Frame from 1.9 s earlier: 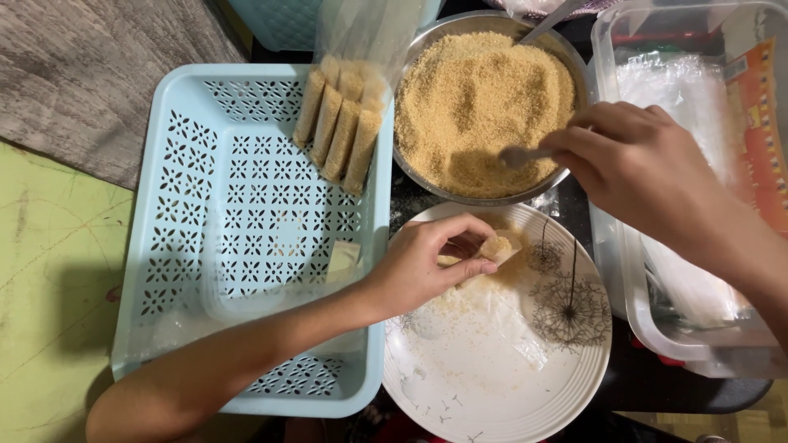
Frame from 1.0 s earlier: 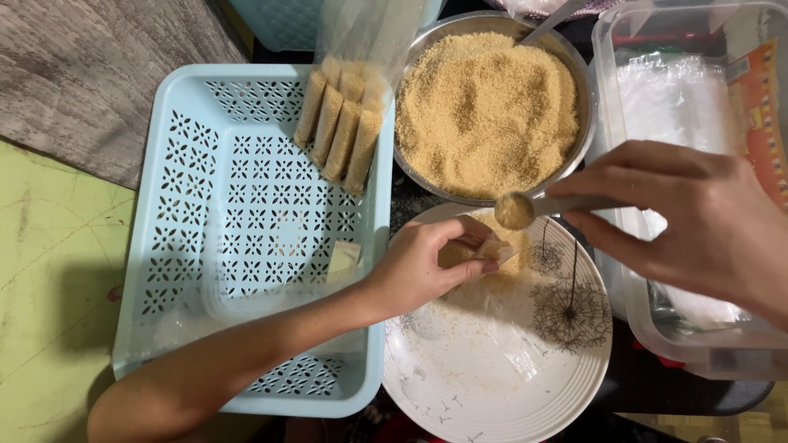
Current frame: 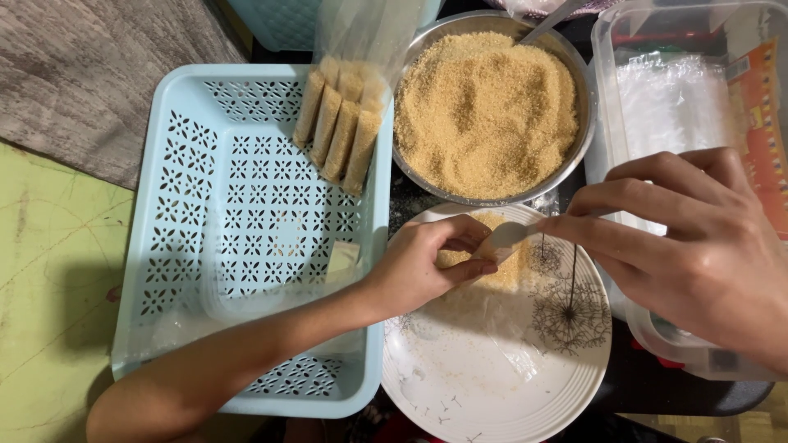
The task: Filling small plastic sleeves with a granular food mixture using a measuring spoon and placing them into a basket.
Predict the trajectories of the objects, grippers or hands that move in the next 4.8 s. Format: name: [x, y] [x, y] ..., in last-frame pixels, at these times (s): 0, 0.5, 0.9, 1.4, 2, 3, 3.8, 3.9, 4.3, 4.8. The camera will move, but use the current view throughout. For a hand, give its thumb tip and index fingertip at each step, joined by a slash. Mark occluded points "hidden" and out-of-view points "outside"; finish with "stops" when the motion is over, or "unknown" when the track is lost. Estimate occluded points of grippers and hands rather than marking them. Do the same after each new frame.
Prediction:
small grey measuring spoon: [539, 228] [524, 147] [547, 153] [552, 215] [549, 194] [530, 163] stops
clear plastic sleeve for granular mixture: [495, 252] [494, 255] [495, 253] [492, 251] [492, 251] [499, 247] [505, 259] [515, 253] [522, 253] [508, 257]
left hand: [497, 272]/[498, 249] [498, 281]/[494, 252] [494, 276]/[501, 243] [489, 274]/[498, 240] [490, 271]/[499, 243] [501, 277]/[508, 252] [505, 293]/[506, 257] [505, 293]/[500, 268] [498, 288]/[494, 275] [498, 293]/[491, 269]
right hand: [572, 219]/[547, 220] [543, 147]/[517, 132] [540, 162]/[529, 145] [576, 220]/[548, 201] [574, 197]/[554, 180] [524, 245]/[519, 226] [528, 232]/[504, 228] [554, 218]/[523, 212] [560, 220]/[530, 215] [522, 243]/[499, 249]

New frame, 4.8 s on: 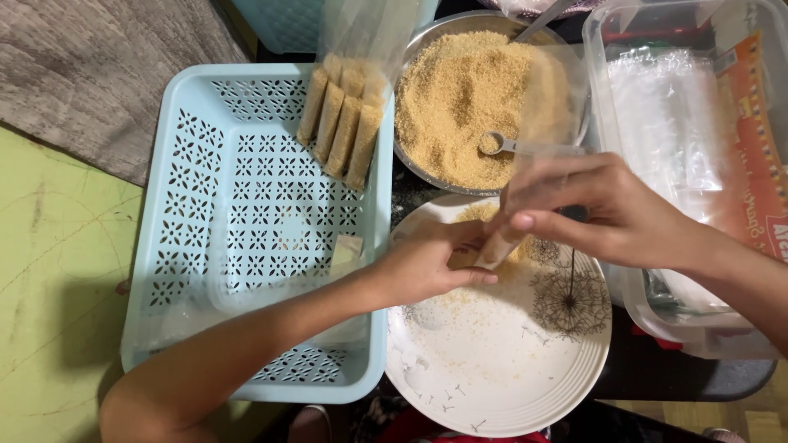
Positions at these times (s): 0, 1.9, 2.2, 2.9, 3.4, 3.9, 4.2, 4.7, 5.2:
clear plastic sleeve for granular mixture: [502, 240] [292, 105] stops
clear plastic sleeve for granular mixture: hidden hidden hidden hidden hidden [396, 262] [491, 212] [482, 237] [483, 244]
left hand: [494, 280]/[487, 257] [484, 268]/[490, 268] [478, 268]/[481, 273] [430, 210]/[440, 196] [399, 200]/[402, 200] [412, 194]/[439, 197] [458, 230]/[469, 222] [492, 249]/[494, 212] [493, 264]/[492, 236]
right hand: [515, 224]/[493, 232] outside/[466, 40] [494, 245]/[502, 248] [430, 223]/[431, 220] [324, 272]/[336, 275] [412, 277]/[410, 279] [532, 197]/[522, 202] [491, 210]/[482, 202] [499, 256]/[489, 222]

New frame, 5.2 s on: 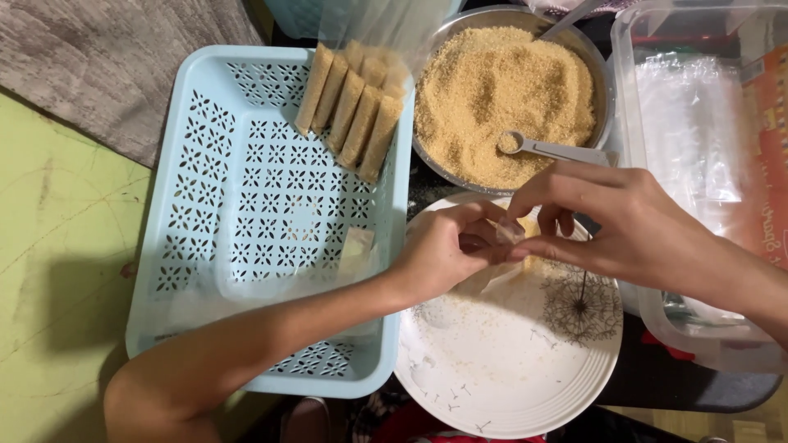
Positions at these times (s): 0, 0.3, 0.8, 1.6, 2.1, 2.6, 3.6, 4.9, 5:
small grey measuring spoon: [554, 150] [554, 150] [545, 147] [518, 117] [513, 174] [540, 126] [582, 201] [563, 213] [561, 214]
clear plastic sleeve for granular mixture: [507, 241] [511, 244] [514, 263] [514, 265] [516, 262] [514, 258] [506, 260] stops
left hand: [516, 262]/[515, 234] [519, 263]/[521, 245] [524, 277]/[525, 263] [522, 279]/[522, 266] [523, 276]/[522, 262] [518, 270]/[520, 258] [520, 264]/[521, 251] [522, 257]/[520, 255] [522, 258]/[520, 254]
right hand: [524, 254]/[517, 219] [526, 263]/[525, 230] [552, 151]/[558, 139] [558, 129]/[524, 111] [543, 181]/[505, 176] [581, 134]/[539, 115] [595, 211]/[586, 188] [597, 208]/[570, 202] [597, 211]/[570, 204]

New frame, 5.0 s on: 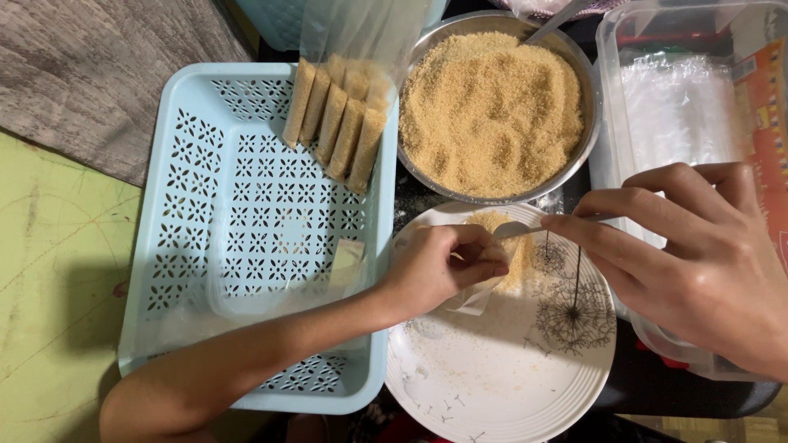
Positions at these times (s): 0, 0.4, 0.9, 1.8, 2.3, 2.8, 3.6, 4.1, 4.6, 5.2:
small grey measuring spoon: [545, 226] [539, 229] [530, 236] [531, 155] [565, 195] [563, 199] [545, 189] [516, 165] [564, 181] [558, 191]
clear plastic sleeve for granular mixture: [490, 271] [491, 268] [491, 263] [494, 254] stops
left hand: [509, 269]/[508, 265] [503, 266]/[502, 257] [500, 270]/[500, 246] [503, 270]/[504, 254] [501, 271]/[499, 246] [501, 273]/[499, 248] [502, 270]/[500, 243] [502, 268]/[502, 250] [504, 268]/[501, 244] [502, 268]/[495, 245]
right hand: [581, 222]/[552, 217] [568, 241]/[560, 228] [535, 249]/[523, 228] [530, 161]/[521, 146] [573, 208]/[553, 181] [575, 208]/[555, 189] [571, 191]/[557, 181] [509, 169]/[502, 158] [561, 192]/[549, 170] [563, 199]/[554, 183]

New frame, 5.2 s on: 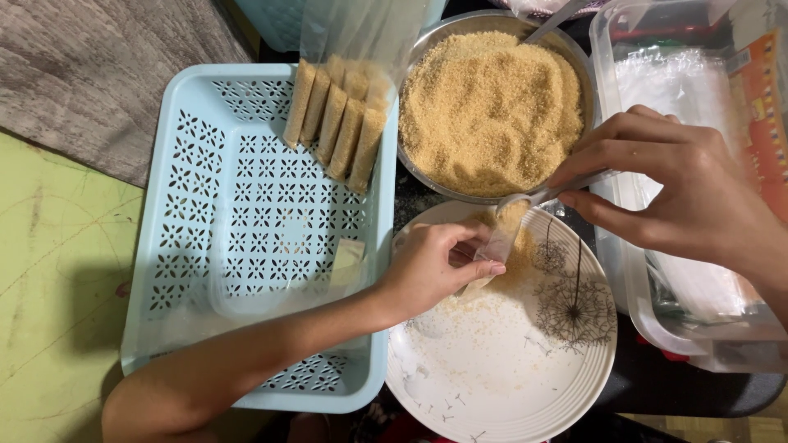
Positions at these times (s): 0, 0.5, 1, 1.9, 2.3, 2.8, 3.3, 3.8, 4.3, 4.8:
small grey measuring spoon: [557, 190] [549, 199] [523, 148] [566, 194] [562, 197] [551, 202] [548, 140] [541, 158] [561, 193] [553, 202]
right hand: [562, 198]/[552, 182] [563, 199]/[551, 191] [545, 143]/[522, 140] [575, 202]/[548, 181] [572, 204]/[556, 184] [571, 202]/[557, 194] [578, 143]/[549, 130] [535, 168]/[525, 149] [577, 202]/[547, 180] [572, 207]/[548, 195]

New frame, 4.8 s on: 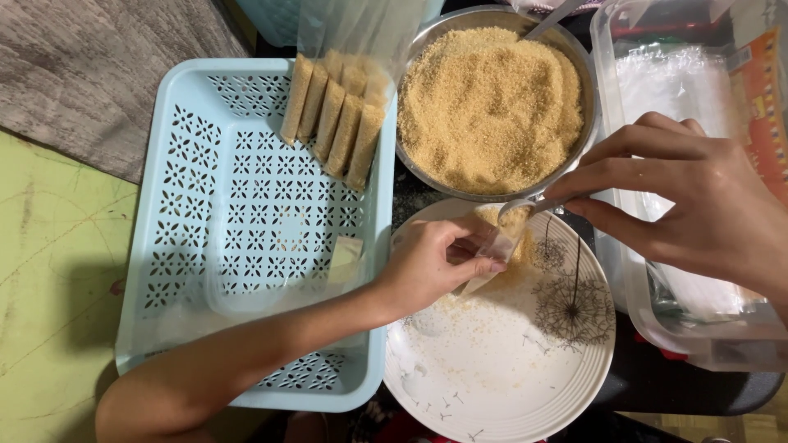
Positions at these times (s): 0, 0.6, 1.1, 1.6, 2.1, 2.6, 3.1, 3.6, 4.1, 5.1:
small grey measuring spoon: [554, 201] [555, 201] [516, 150] [555, 157] [563, 197] [553, 200] [554, 200] [523, 123] [545, 162] [554, 198]
right hand: [574, 205]/[550, 193] [572, 198]/[547, 197] [536, 153]/[510, 137] [546, 169]/[532, 151] [569, 208]/[546, 183] [571, 202]/[548, 192] [569, 197]/[550, 196] [557, 137]/[524, 117] [544, 177]/[530, 153] [565, 205]/[550, 185]

